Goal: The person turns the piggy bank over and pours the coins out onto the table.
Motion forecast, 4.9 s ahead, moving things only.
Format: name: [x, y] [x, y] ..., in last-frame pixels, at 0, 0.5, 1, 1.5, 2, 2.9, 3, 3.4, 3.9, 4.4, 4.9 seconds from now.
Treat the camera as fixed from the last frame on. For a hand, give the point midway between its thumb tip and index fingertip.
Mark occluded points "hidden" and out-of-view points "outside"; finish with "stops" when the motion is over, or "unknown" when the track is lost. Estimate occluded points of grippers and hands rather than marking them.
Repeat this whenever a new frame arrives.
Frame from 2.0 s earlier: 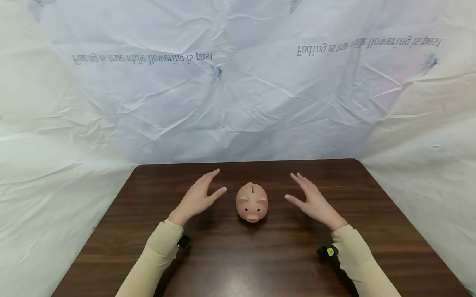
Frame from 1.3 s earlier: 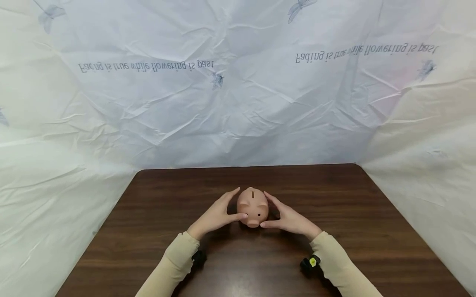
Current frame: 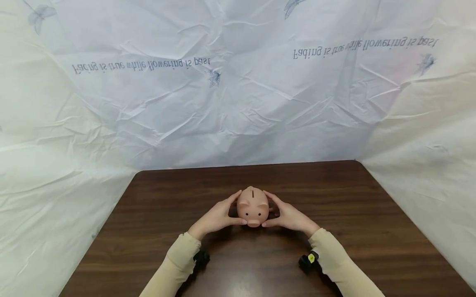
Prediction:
pink piggy bank: [253, 206] [251, 192] [252, 187] [252, 189] [251, 197] [263, 189] [262, 190] [261, 192] [258, 187] stops
round black plug: hidden hidden hidden hidden [254, 214] [265, 199] [264, 201] [263, 201] [261, 197] stops
left hand: [245, 207] [242, 195] [242, 188] [242, 186] [240, 193] [253, 196] [254, 195] [252, 192] [250, 189] stops
right hand: [265, 208] [264, 195] [267, 188] [267, 190] [265, 193] [278, 189] [277, 189] [275, 191] [275, 182] [277, 185] [265, 201]

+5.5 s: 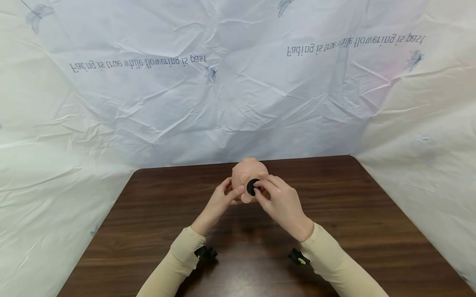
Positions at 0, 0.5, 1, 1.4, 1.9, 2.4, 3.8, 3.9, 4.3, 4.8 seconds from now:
round black plug: [254, 187] [253, 186] [252, 188] [253, 194] [254, 194] [253, 193] [266, 180] [272, 175] [300, 161] [325, 156]
right hand: [257, 190] [257, 189] [255, 192] [257, 197] [256, 197] [256, 198] [270, 183] [275, 178] [305, 163] [330, 158]

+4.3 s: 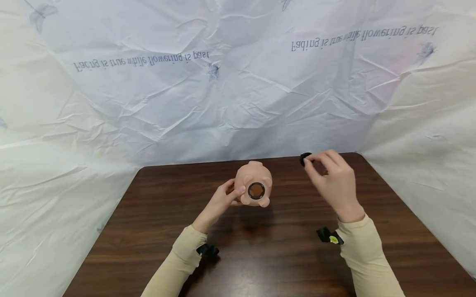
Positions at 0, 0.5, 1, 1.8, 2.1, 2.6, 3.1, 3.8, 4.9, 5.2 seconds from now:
round black plug: [305, 159] [332, 154] [333, 167] [332, 188] [332, 190] stops
right hand: [310, 162] [336, 156] [338, 169] [337, 187] [337, 191] [339, 183] [296, 169] [268, 181] stops

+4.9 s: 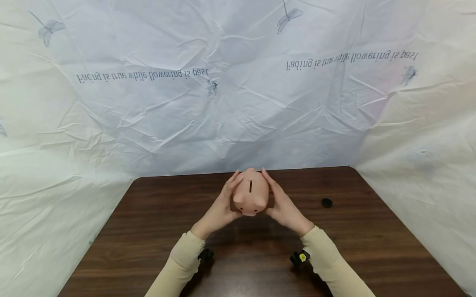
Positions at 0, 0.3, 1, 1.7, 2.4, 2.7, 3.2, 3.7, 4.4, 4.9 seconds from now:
pink piggy bank: [251, 192] [251, 192] [248, 205] [250, 189] [251, 201] [252, 204] [252, 192] [252, 186] [252, 207] [251, 211]
right hand: [263, 193] [263, 194] [260, 203] [263, 194] [261, 195] [261, 197] [262, 192] [262, 192] [261, 198] [257, 205]

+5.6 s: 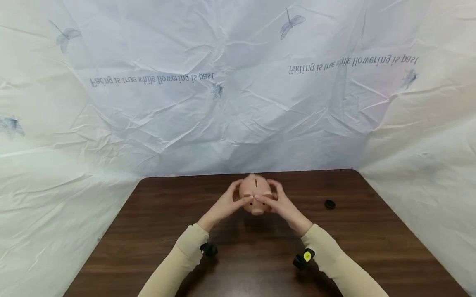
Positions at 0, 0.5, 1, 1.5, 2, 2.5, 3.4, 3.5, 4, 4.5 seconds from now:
pink piggy bank: [256, 194] [255, 191] [257, 204] [255, 205] [258, 203] [257, 192] [258, 190] [256, 192] [255, 208] [254, 210]
right hand: [266, 190] [266, 195] [265, 198] [264, 198] [267, 198] [267, 194] [269, 196] [266, 195] [264, 204] [260, 212]

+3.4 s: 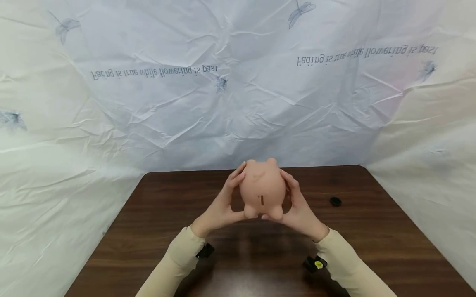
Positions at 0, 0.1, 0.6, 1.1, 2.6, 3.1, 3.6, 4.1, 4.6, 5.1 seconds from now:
pink piggy bank: [263, 189] [261, 190] [259, 206] [259, 207] [264, 201] [260, 199] [266, 192] [266, 203] [264, 192] [264, 204]
left hand: [252, 194] [253, 193] [253, 196] [256, 196] [266, 190] [255, 191] [266, 191] [262, 191] [266, 186] [259, 191]
right hand: [274, 194] [271, 193] [268, 201] [264, 210] [273, 198] [270, 192] [275, 195] [277, 192] [275, 190] [274, 196]

